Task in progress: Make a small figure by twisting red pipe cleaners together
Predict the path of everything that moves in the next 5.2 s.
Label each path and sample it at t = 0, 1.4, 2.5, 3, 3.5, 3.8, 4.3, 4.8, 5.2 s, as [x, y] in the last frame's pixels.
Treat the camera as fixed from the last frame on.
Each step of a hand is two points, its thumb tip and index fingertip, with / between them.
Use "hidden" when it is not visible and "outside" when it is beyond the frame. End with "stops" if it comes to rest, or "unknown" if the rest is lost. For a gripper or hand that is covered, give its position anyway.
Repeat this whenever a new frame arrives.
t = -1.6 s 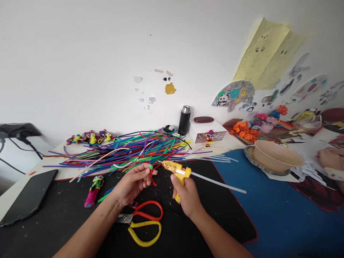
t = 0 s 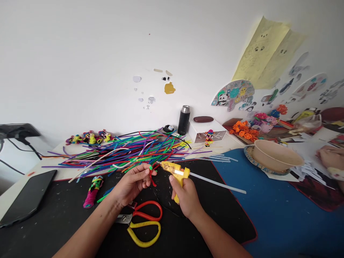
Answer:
yellow hot glue gun: [176, 171] [176, 170] [176, 171] [177, 170] [176, 170] [177, 170] [187, 168] [185, 175] [188, 174]
small red and green pipe cleaner figure: [152, 171] [151, 172] [152, 172] [151, 172] [151, 172] [147, 173] stops
left hand: [151, 171]/[151, 170] [151, 171]/[150, 169] [151, 172]/[152, 170] [151, 171]/[151, 170] [151, 171]/[150, 170] [147, 170]/[147, 167] [145, 168]/[144, 168] stops
right hand: [169, 175]/[174, 197] [170, 175]/[174, 197] [168, 176]/[174, 195] [170, 175]/[174, 197] [169, 175]/[174, 195] [170, 172]/[169, 183] [183, 168]/[179, 180] [186, 175]/[193, 189] [151, 168]/[151, 172]

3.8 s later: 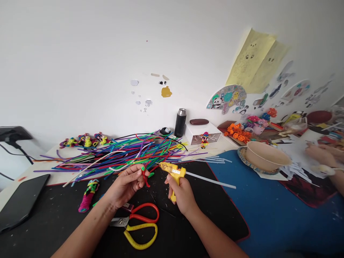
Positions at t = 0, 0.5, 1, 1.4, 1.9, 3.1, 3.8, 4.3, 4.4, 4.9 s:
yellow hot glue gun: [174, 172] [183, 170] [182, 177] stops
small red and green pipe cleaner figure: [145, 175] [144, 175] [142, 174] [143, 173] [141, 169] [153, 171] [153, 174] [152, 172] stops
left hand: [144, 172]/[144, 170] [142, 170]/[141, 170] [141, 170]/[142, 170] [140, 170]/[141, 171] [140, 167]/[142, 167] [150, 169]/[150, 168] [155, 176]/[154, 176] [151, 176]/[151, 175] [152, 175]/[152, 175] [149, 166]/[148, 164]
right hand: [167, 174]/[166, 184] [179, 169]/[176, 181] [183, 177]/[190, 190] [148, 170]/[148, 174] [144, 165]/[145, 166] [153, 163]/[156, 167] [153, 163]/[155, 168] [155, 164]/[155, 168] [154, 164]/[156, 169] [152, 165]/[155, 171]

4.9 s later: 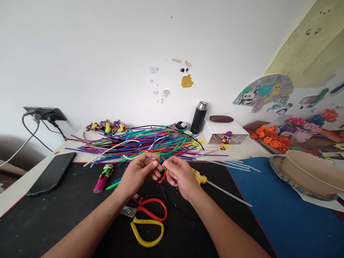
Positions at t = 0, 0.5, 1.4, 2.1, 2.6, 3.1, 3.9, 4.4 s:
small red and green pipe cleaner figure: [163, 168] [160, 167] [161, 168] [162, 168] [161, 168] [158, 167] [156, 167] [155, 167]
right hand: [164, 161]/[166, 168] [160, 165]/[164, 171] [162, 164]/[166, 171] [162, 164]/[166, 171] [161, 166]/[165, 173] stops

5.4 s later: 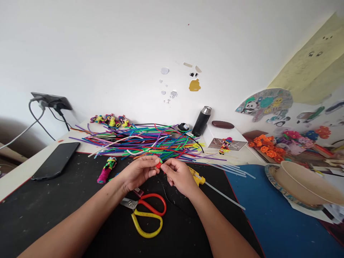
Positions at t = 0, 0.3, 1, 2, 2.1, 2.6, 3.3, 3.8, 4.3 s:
right hand: [160, 164]/[163, 170] [160, 165]/[163, 170] [160, 165]/[163, 171] [160, 166]/[163, 171] [160, 166]/[163, 171] [160, 166]/[163, 171] [160, 165]/[162, 170] [164, 161]/[164, 163] [164, 161]/[165, 166]

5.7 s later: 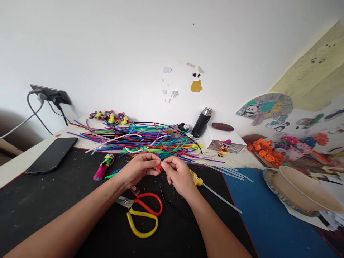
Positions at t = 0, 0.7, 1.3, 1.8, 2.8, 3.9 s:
left hand: [162, 162]/[160, 162] [162, 163]/[160, 163] [165, 168]/[163, 156] [161, 165]/[164, 161] stops

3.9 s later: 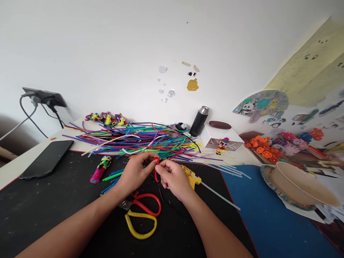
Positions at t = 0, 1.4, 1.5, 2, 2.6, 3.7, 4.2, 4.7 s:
left hand: [158, 160]/[159, 161] [158, 159]/[155, 164] [158, 158]/[154, 163] [158, 158]/[155, 162] [159, 159]/[154, 166] [160, 161]/[155, 165] [161, 162]/[160, 158] [161, 166]/[160, 156]
right hand: [155, 165]/[158, 172] [157, 164]/[160, 170] [157, 164]/[160, 170] [159, 163]/[160, 169] [158, 165]/[160, 171] [158, 164]/[159, 168] [158, 163]/[160, 168] [162, 160]/[163, 165]

